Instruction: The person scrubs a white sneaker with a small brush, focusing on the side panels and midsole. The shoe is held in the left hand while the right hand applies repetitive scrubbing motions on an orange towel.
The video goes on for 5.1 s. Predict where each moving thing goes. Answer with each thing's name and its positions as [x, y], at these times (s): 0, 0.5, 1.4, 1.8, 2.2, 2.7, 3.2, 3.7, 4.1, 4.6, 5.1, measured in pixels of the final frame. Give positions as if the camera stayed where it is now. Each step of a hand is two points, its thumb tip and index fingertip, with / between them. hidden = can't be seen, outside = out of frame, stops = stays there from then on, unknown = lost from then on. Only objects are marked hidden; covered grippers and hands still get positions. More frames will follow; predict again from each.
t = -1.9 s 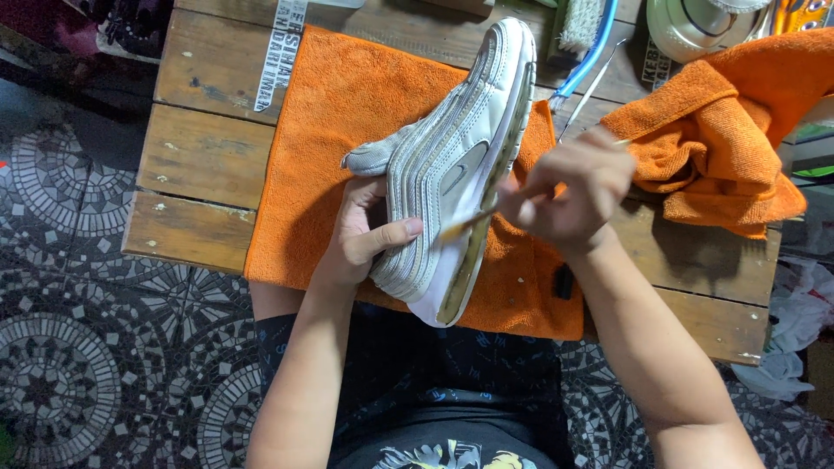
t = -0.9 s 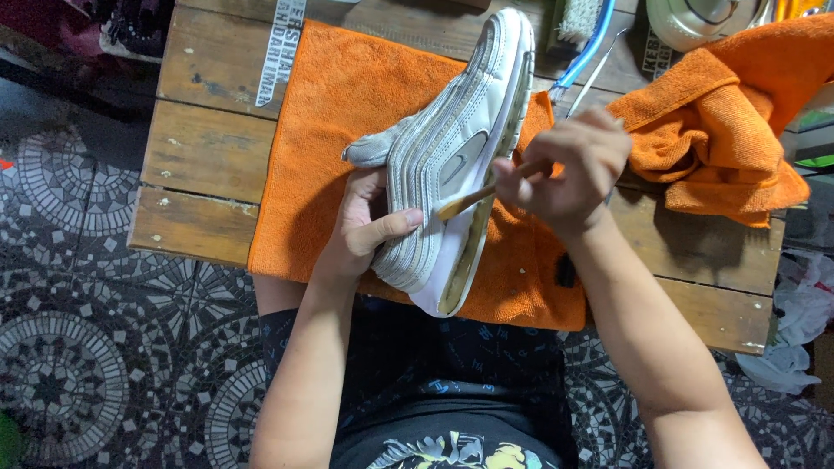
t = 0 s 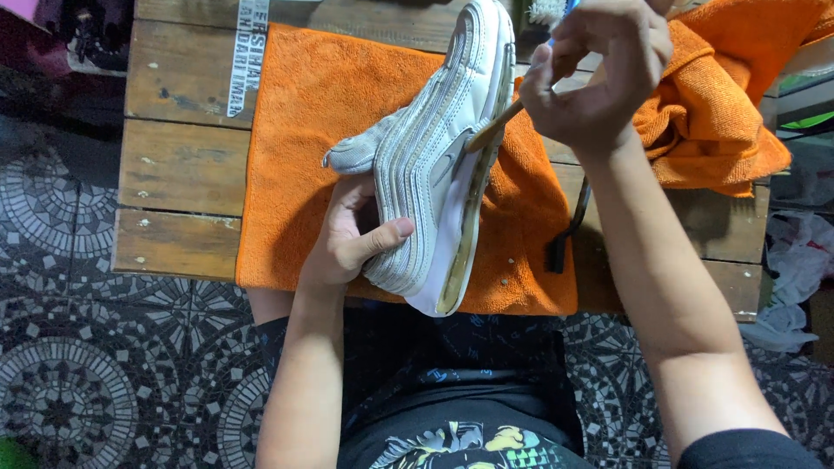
wooden toothbrush: [532, 96] [521, 106] [513, 127] [509, 135] [505, 134] [499, 158] [503, 160] [505, 182] [518, 166] [570, 103] [524, 155]
left hand: [406, 223]/[413, 178] [407, 221]/[413, 175] [406, 224]/[412, 174] [405, 224]/[412, 175] [405, 222]/[413, 174] [405, 224]/[413, 174] [404, 224]/[414, 171] [414, 227]/[414, 186] [403, 224]/[412, 179] [412, 222]/[419, 175] [417, 230]/[420, 195]
right hand: [547, 40]/[560, 34] [535, 58]/[547, 49] [529, 77]/[537, 79] [512, 100]/[516, 104] [518, 94]/[515, 93] [504, 120]/[501, 118] [509, 126]/[507, 132] [472, 203]/[479, 186] [500, 175]/[496, 167] [586, 82]/[570, 90] [501, 148]/[499, 153]

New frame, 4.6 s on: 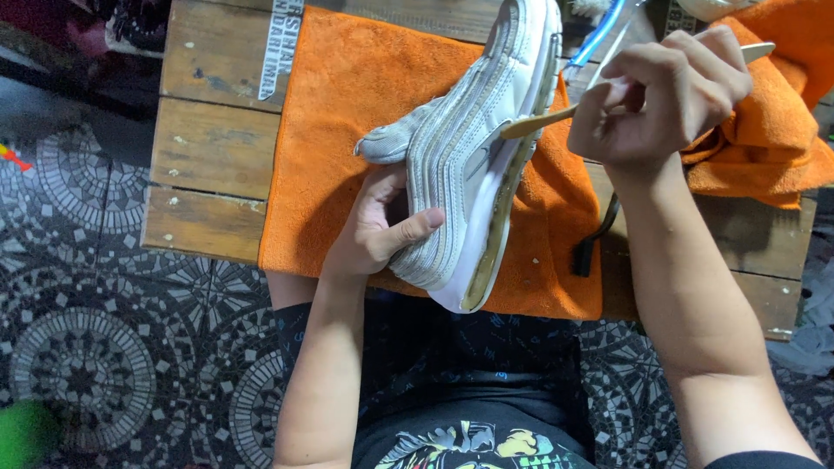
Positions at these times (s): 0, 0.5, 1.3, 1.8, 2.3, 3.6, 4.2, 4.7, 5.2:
wooden toothbrush: [612, 98] [560, 150] [555, 127] [543, 137] [549, 140] [560, 131] [553, 138] [551, 137] [531, 164]
left hand: [438, 213]/[447, 166] [442, 223]/[448, 187] [434, 214]/[447, 172] [436, 215]/[449, 170] [436, 213]/[448, 161] [427, 211]/[435, 160] [428, 211]/[435, 177] [429, 211]/[435, 194] [430, 203]/[439, 190]
right hand: [633, 75]/[614, 84] [536, 141]/[533, 147] [498, 165]/[540, 143] [477, 147]/[524, 145] [482, 146]/[539, 160] [524, 116]/[570, 157] [503, 133]/[549, 164] [514, 130]/[546, 162] [494, 161]/[525, 184]

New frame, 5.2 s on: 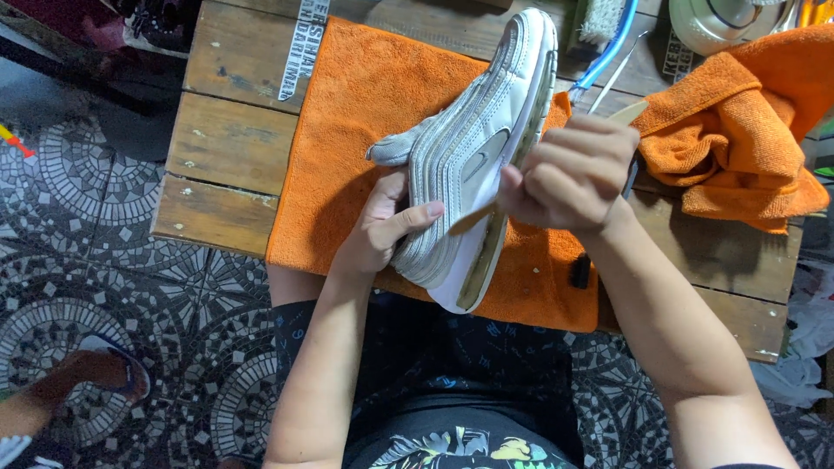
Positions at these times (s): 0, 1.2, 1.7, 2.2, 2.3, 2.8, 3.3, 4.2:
wooden toothbrush: [541, 175] [506, 150] [499, 188] [534, 136] [518, 167] [538, 120] [524, 156] [553, 119]
left hand: [444, 206]/[452, 194] [430, 189]/[466, 176] [433, 191]/[458, 194] [433, 190]/[466, 183] [432, 189]/[458, 191] [440, 262]/[430, 176] [443, 261]/[456, 201] [442, 262]/[440, 174]
right hand: [506, 170]/[533, 194] [463, 125]/[527, 153] [450, 180]/[490, 214] [498, 111]/[544, 154] [483, 151]/[523, 194] [502, 99]/[554, 138] [476, 145]/[532, 182] [508, 81]/[565, 130]

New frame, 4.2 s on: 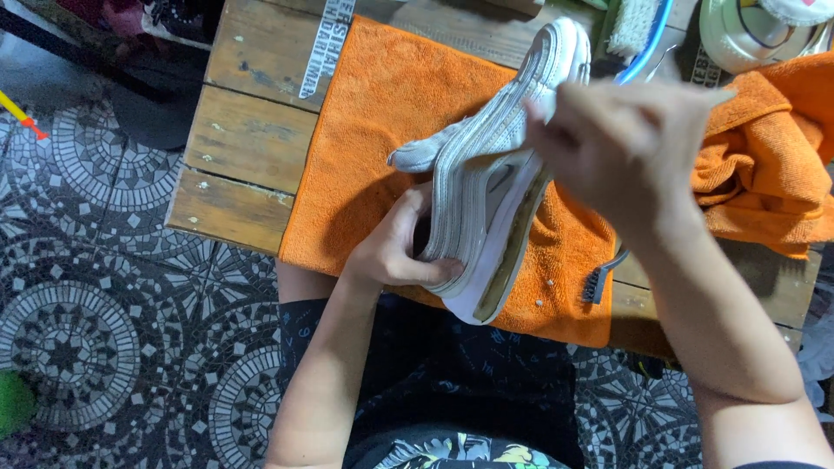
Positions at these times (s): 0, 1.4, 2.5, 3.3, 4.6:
white sneaker: [487, 172] [490, 172] [494, 173] [485, 172] [481, 191]
wooden toothbrush: [580, 133] [581, 142] [552, 206] outside outside
left hand: [457, 269]/[458, 181] [467, 272]/[474, 194] [465, 271]/[463, 183] [466, 271]/[474, 206] [460, 268]/[483, 197]
right hand: [535, 92]/[592, 144] [575, 135]/[556, 142] [544, 212]/[528, 222] outside outside

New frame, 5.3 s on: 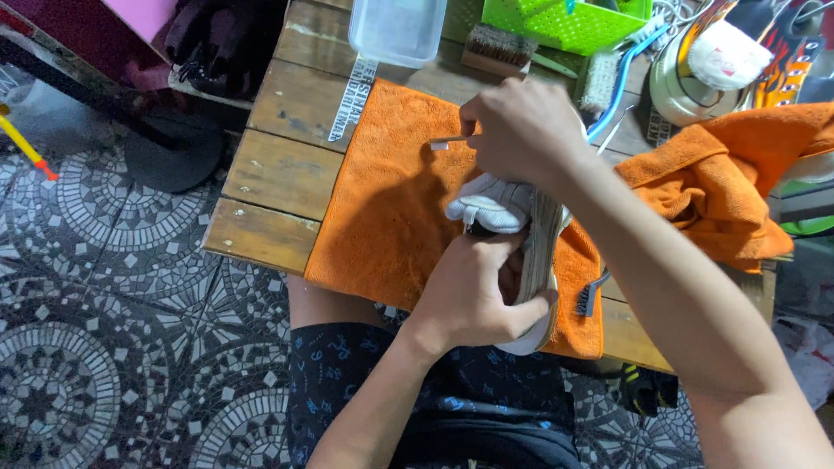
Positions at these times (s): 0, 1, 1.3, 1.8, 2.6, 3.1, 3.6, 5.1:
white sneaker: [521, 219] [537, 203] [538, 204] [536, 206] [541, 210] [547, 207] [562, 214] [556, 208]
wooden toothbrush: [493, 137] [592, 203] [597, 210] [587, 223] [602, 197] [609, 174] [622, 171] [601, 225]
left hand: [550, 293]/[523, 274] [541, 275]/[534, 256] [539, 276]/[543, 243] [537, 277]/[539, 238] [545, 282]/[534, 265] [552, 277]/[540, 261] [574, 284]/[547, 259] [559, 272]/[555, 243]
right hand: [484, 139]/[472, 138] [568, 201]/[587, 211] [572, 201]/[582, 212] [556, 221]/[570, 231] [576, 193]/[591, 204] [584, 169]/[607, 181] [600, 170]/[624, 180] [569, 221]/[592, 233]

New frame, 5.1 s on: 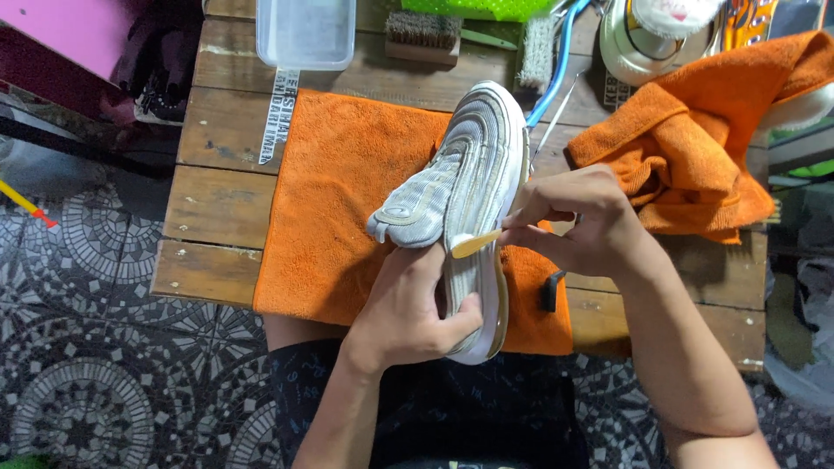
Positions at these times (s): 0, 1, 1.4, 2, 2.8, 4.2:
white sneaker: [472, 216] [451, 219] [449, 214] [454, 209] [457, 209] [462, 206]
wooden toothbrush: [524, 228] [508, 191] [486, 234] [500, 214] [511, 205] [547, 163]
left hand: [478, 288]/[477, 253] [448, 294]/[445, 238] [448, 297]/[450, 229] [455, 295]/[469, 243] [452, 293]/[463, 221] [465, 293]/[464, 242]
right hand: [490, 227]/[515, 239] [481, 190]/[494, 196] [454, 232]/[470, 240] [471, 203]/[487, 221] [480, 202]/[502, 215] [519, 164]/[565, 179]

